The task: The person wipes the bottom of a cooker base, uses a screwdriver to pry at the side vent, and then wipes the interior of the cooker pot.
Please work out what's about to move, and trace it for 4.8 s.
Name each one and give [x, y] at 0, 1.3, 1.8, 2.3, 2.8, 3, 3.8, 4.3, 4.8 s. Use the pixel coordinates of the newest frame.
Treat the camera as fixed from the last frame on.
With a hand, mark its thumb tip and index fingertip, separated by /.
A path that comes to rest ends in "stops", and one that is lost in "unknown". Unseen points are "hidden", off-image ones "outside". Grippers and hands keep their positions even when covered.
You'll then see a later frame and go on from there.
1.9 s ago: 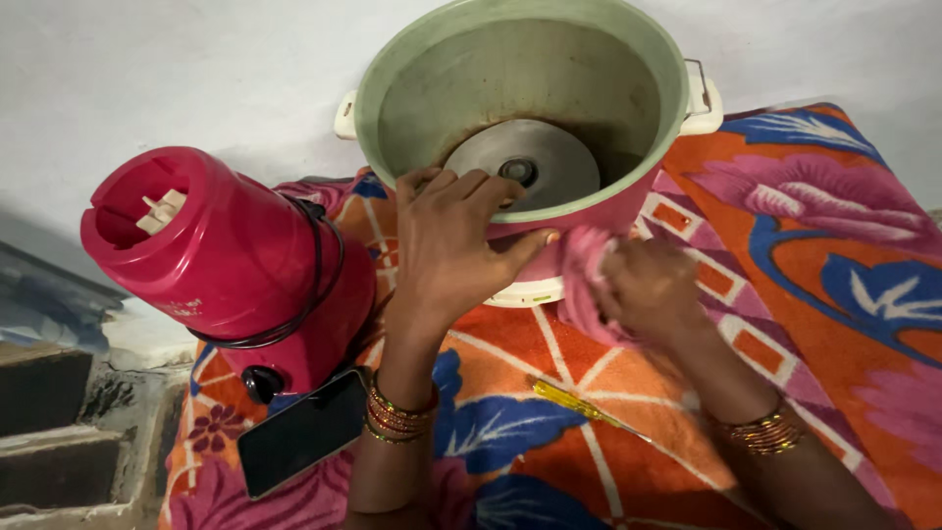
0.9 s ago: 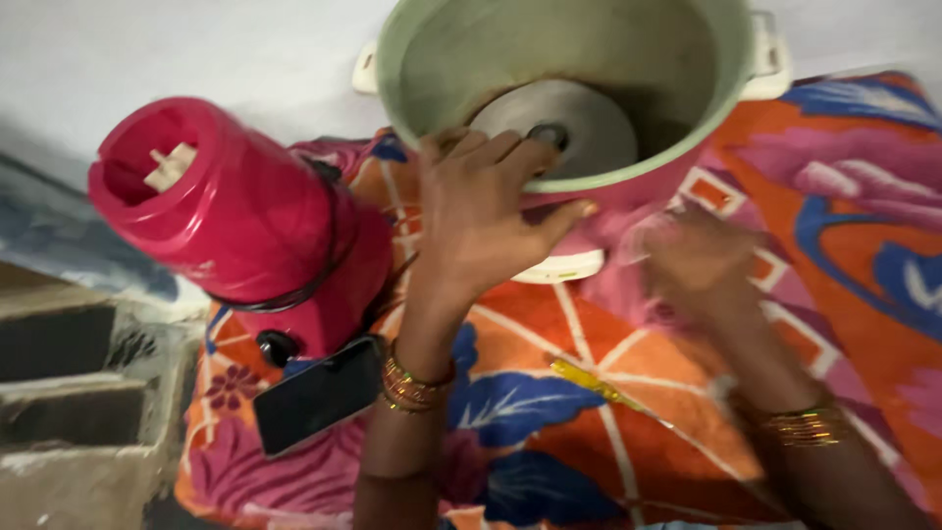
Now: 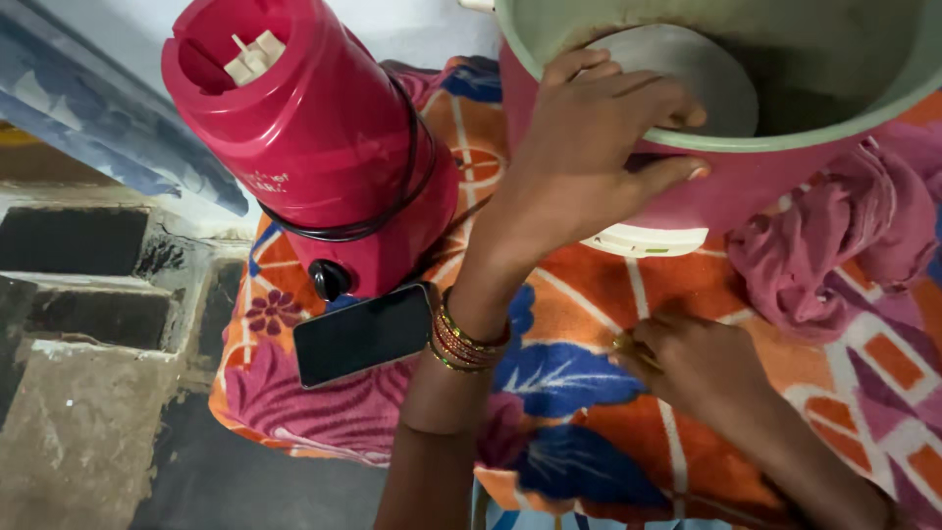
yellow screwdriver: [645, 356] [622, 301] [600, 287] [598, 286] [609, 289] [607, 285] [615, 283] [607, 283] [608, 284]
left hand: [701, 173]/[688, 114] [570, 213]/[556, 186] [566, 193]/[555, 195] stops
right hand: [614, 360]/[624, 336] [629, 298]/[637, 280] [621, 292]/[625, 275] [623, 288]/[621, 266] [623, 287]/[627, 266] [625, 292]/[629, 272] [624, 285]/[628, 264] stops

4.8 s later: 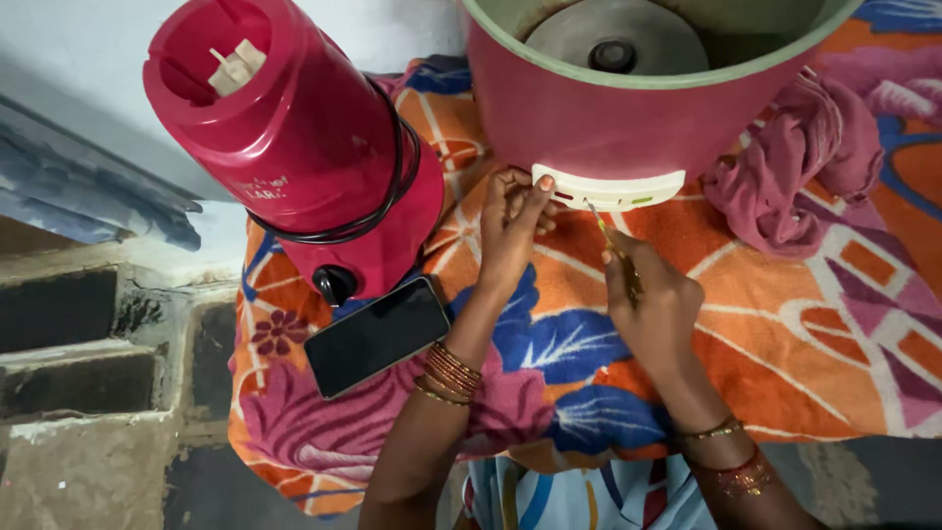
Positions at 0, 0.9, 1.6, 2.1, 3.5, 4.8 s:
yellow screwdriver: [611, 241] [621, 240] [629, 245] [633, 255] [635, 256] [641, 254]
left hand: [545, 180]/[536, 183] [541, 181]/[533, 190] [543, 189]/[534, 194] [543, 193]/[531, 197] [541, 195]/[536, 203] [544, 202]/[537, 213]
right hand: [612, 252]/[617, 232] [627, 254]/[630, 235] [633, 255]/[637, 242] [640, 265]/[644, 249] stops

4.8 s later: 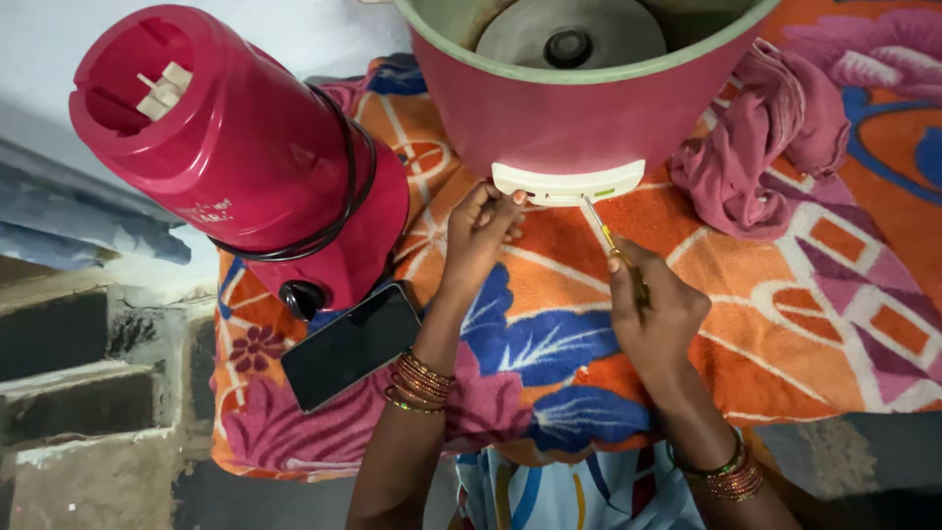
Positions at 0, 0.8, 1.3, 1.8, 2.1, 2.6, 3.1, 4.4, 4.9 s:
yellow screwdriver: [612, 246] [638, 235] [579, 257] [472, 200] [483, 192] [520, 200] [485, 186] [516, 200] [498, 200]
left hand: [515, 198]/[510, 209] [518, 198]/[511, 211] [565, 267]/[579, 255] [485, 190]/[501, 175] [485, 198]/[486, 167] [511, 211]/[511, 190] [481, 193]/[466, 216] [514, 202]/[493, 232] [501, 199]/[484, 230]
right hand: [617, 257]/[623, 240] [636, 250]/[643, 221] [585, 277]/[594, 255] [558, 295]/[565, 256] [556, 302]/[559, 267] [556, 300]/[557, 277] [553, 303]/[550, 288] [552, 303]/[550, 295] [554, 305]/[552, 296]

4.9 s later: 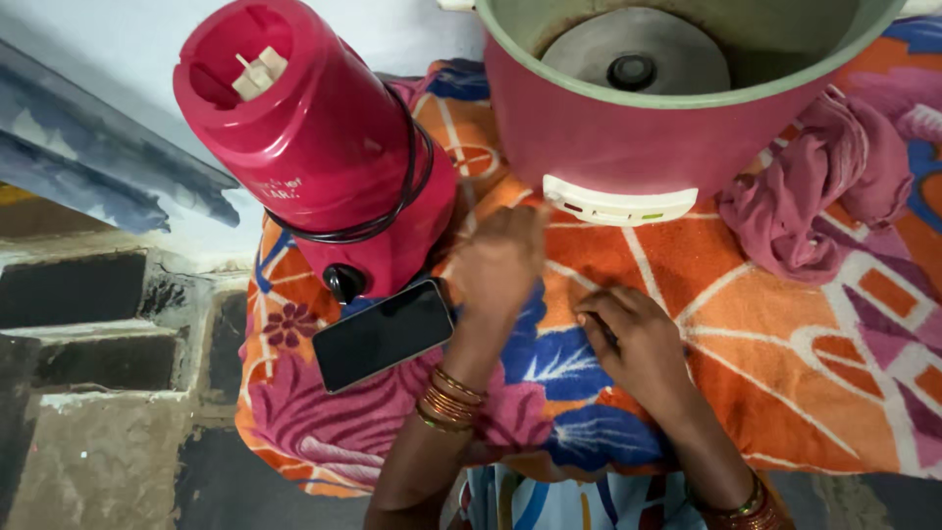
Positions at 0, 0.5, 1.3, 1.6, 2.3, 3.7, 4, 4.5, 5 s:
yellow screwdriver: [543, 208] [528, 195] [532, 193] [532, 193] [535, 203] [534, 193] [533, 193] [535, 196] [544, 201]
left hand: [547, 207]/[525, 235] [523, 199]/[505, 222] [530, 201]/[515, 219] [529, 198]/[508, 223] [541, 206]/[521, 227] [531, 200]/[508, 227] [531, 200]/[506, 228] [535, 203]/[514, 224] [537, 203]/[515, 226]

